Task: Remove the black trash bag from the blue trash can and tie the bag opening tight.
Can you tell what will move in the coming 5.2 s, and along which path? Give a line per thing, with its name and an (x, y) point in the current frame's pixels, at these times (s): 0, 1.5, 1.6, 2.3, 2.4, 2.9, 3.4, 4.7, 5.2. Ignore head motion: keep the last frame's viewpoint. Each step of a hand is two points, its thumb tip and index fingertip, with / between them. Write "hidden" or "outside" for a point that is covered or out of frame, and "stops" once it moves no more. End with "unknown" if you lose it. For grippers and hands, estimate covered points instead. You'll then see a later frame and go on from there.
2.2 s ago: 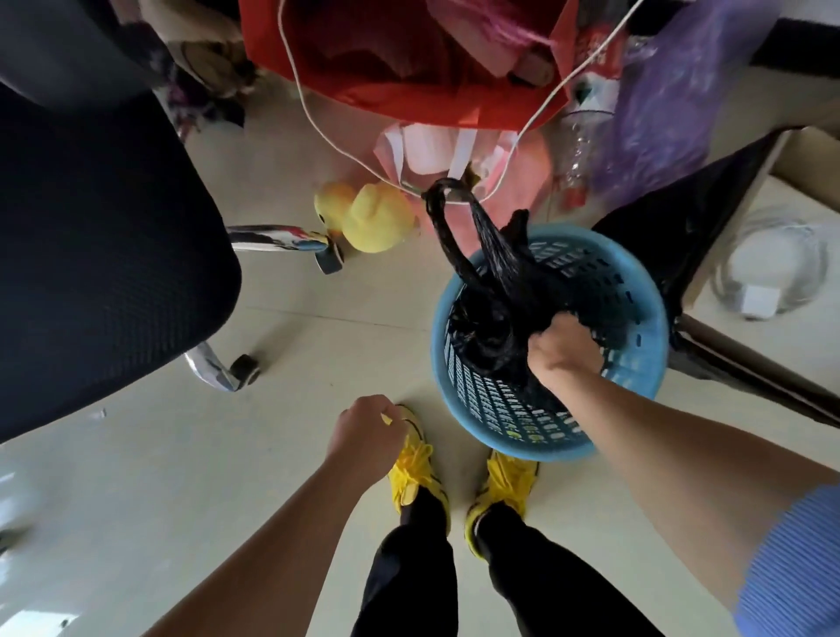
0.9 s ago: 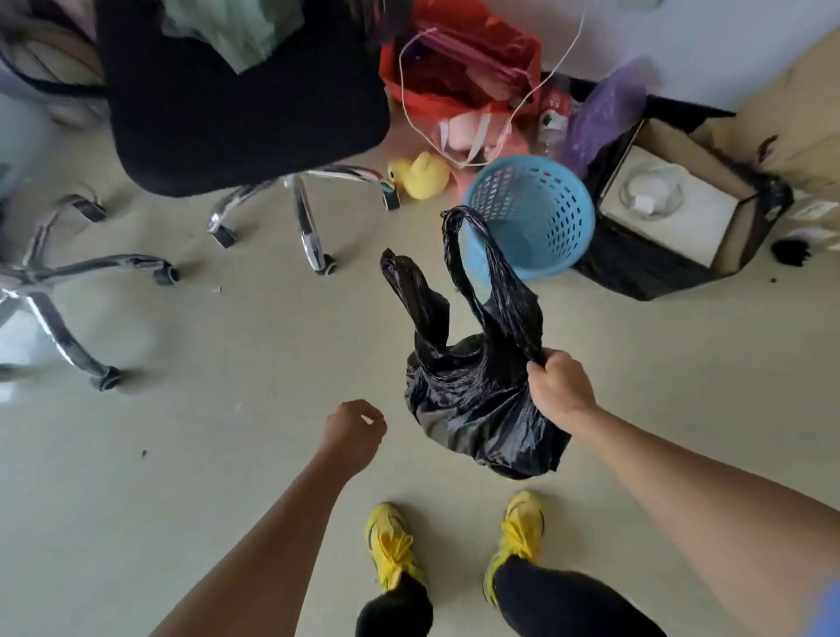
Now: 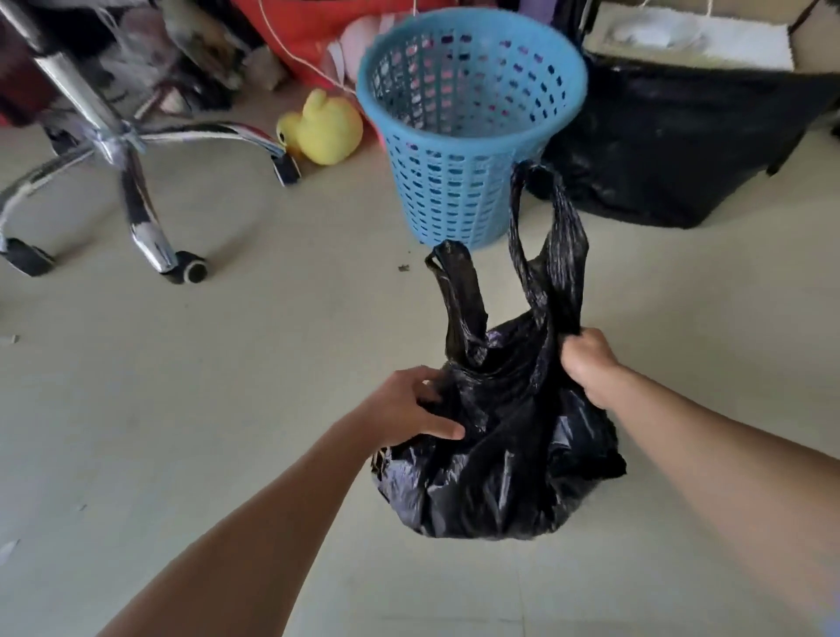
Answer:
black trash bag: (501, 447) (476, 410) (481, 417) (487, 442) (491, 452) (494, 458) (488, 453) (466, 417) (459, 431)
left hand: (465, 436)/(448, 381) (395, 332)/(420, 317) (396, 324)/(426, 321) (413, 335)/(415, 337) (420, 347)/(417, 337) (460, 380)/(452, 388) (426, 371)/(441, 386) (313, 364)/(320, 344) (444, 390)/(424, 368)
right hand: (556, 338)/(549, 347) (553, 264)/(513, 275) (548, 261)/(533, 280) (503, 336)/(499, 344) (491, 362)/(492, 372) (497, 295)/(486, 324) (468, 371)/(481, 359) (630, 314)/(607, 339) (508, 310)/(513, 318)

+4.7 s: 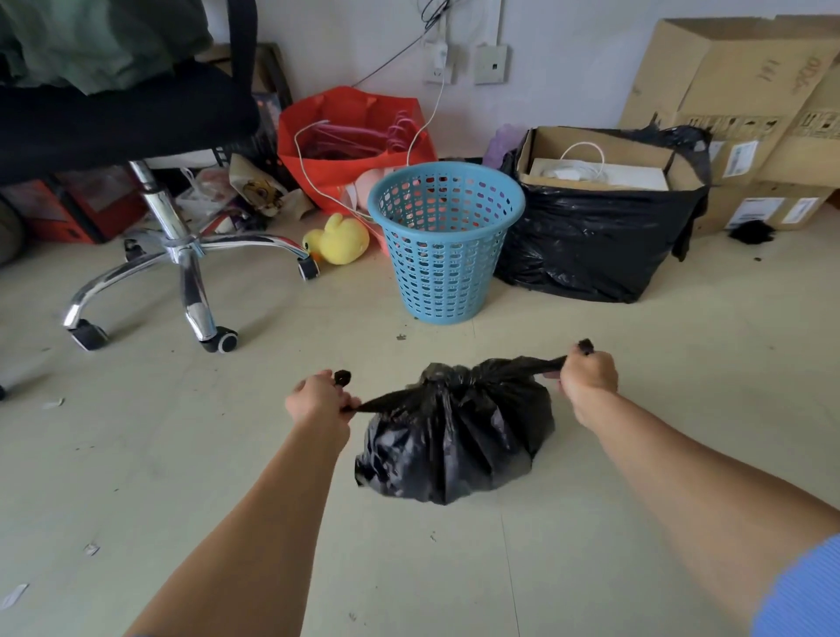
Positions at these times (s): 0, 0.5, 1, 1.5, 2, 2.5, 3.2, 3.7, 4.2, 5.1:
black trash bag: (454, 433) (448, 442) (441, 418) (454, 434) (450, 472) (441, 476) (457, 440) (447, 439) (450, 470) (469, 486)
left hand: (330, 389)/(336, 374) (434, 405)/(418, 392) (415, 383)/(402, 373) (357, 343)/(373, 365) (374, 296)/(376, 307) (383, 351)/(370, 366) (445, 409)/(437, 380) (428, 401)/(418, 404) (446, 423)/(432, 427) (462, 431)/(465, 421)
right hand: (574, 345)/(561, 367) (478, 337)/(485, 350) (501, 334)/(493, 354) (470, 325)/(479, 351) (423, 388)/(466, 414) (437, 391)/(466, 409) (462, 360)/(461, 365) (456, 387)/(462, 374) (469, 387)/(478, 382) (511, 394)/(505, 399)

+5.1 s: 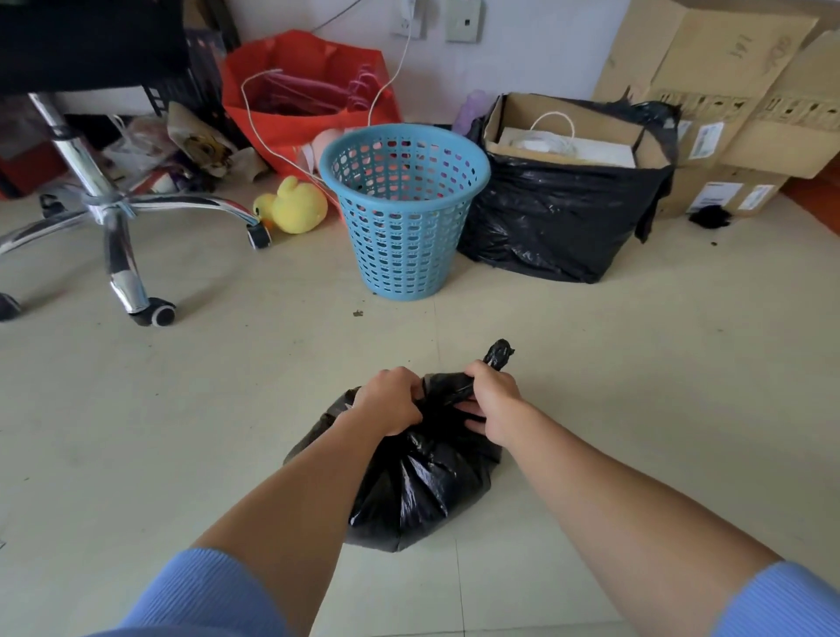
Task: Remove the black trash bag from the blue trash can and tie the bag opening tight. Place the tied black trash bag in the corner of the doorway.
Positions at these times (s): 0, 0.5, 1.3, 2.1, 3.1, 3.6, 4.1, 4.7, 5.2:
black trash bag: (417, 470) (403, 471) (386, 450) (375, 454) hidden hidden hidden hidden hidden
left hand: (413, 414)/(417, 403) (389, 388)/(404, 375) (365, 382)/(368, 376) (274, 405)/(286, 401) unknown
right hand: (465, 375)/(459, 380) (465, 372)/(457, 374) (495, 349)/(485, 353) (377, 410)/(403, 411) unknown

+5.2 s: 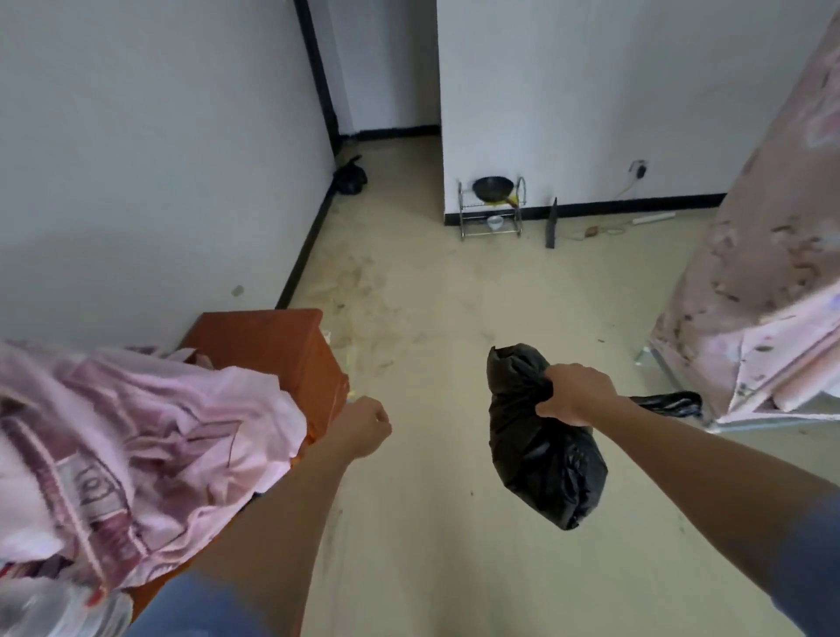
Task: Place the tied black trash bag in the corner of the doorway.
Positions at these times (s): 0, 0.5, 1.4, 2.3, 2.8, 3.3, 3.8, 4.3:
black trash bag: (542, 440) (493, 258) (420, 146) (371, 110) (351, 107) (338, 129) (337, 169) (338, 181)
left hand: (387, 426)/(384, 428) (400, 245)/(398, 248) (369, 135)/(368, 137) (335, 110)/(335, 113) (324, 109)/(325, 111) (323, 131)/(324, 133) (329, 168)/(330, 168) (335, 179)/(336, 180)
right hand: (537, 408)/(548, 391) (485, 236)/(492, 231) (419, 132)/(423, 132) (368, 104)/(372, 104) (349, 105)/(353, 104) (339, 128)/(342, 127) (338, 168)/(341, 169) (343, 179)/(342, 180)

